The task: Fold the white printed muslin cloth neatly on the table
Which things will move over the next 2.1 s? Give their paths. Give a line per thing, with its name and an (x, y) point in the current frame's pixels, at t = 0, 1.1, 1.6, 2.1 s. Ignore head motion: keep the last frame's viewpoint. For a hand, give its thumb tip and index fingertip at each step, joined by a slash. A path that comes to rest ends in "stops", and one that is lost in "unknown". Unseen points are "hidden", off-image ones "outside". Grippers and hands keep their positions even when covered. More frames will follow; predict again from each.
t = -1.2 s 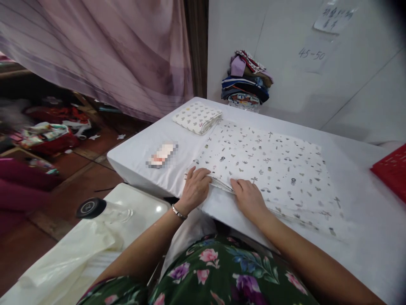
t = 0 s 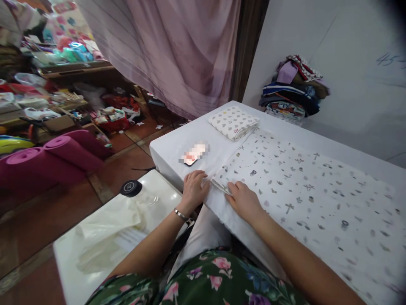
white muslin cloth with small tropical prints: (306, 186) (299, 177) (298, 174) (304, 180)
left hand: (207, 182)/(209, 178) (215, 180)/(216, 183) (217, 175)/(214, 183) (210, 180)/(208, 185)
right hand: (228, 196)/(229, 189) (223, 177)/(219, 180) (217, 185)/(214, 185) (240, 207)/(237, 201)

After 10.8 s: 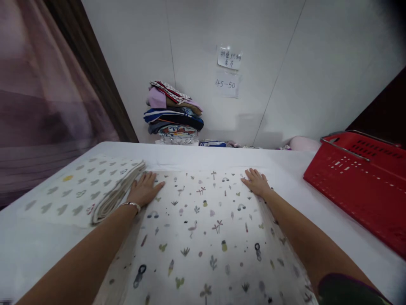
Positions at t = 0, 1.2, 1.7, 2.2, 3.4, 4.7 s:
white muslin cloth with small tropical prints: (208, 224) (210, 256) (212, 270) (212, 278) (213, 258) (208, 219)
left hand: (161, 182)/(155, 174) outside outside outside outside/(160, 284) (172, 205)/(169, 195)
right hand: (243, 179)/(245, 171) (266, 294)/(257, 255) outside outside outside/(222, 274) (214, 198)/(214, 190)

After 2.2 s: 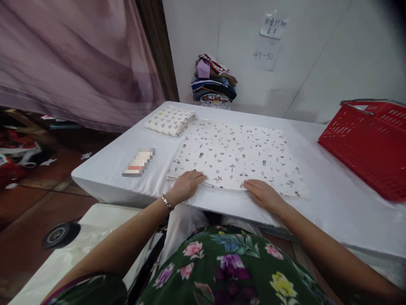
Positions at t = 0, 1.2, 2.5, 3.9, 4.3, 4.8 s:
white muslin cloth with small tropical prints: (235, 153) (235, 152) (232, 150) (233, 150) (232, 149) (232, 145)
left hand: (196, 182)/(206, 178) (208, 167)/(208, 159) (211, 135)/(208, 132) (205, 124)/(201, 121) (205, 123)/(199, 120) (199, 143)/(197, 136)
right hand: (251, 192)/(242, 186) (241, 171)/(238, 165) (237, 138)/(237, 136) (255, 128)/(257, 127) (265, 129)/(268, 128) (271, 151)/(275, 147)

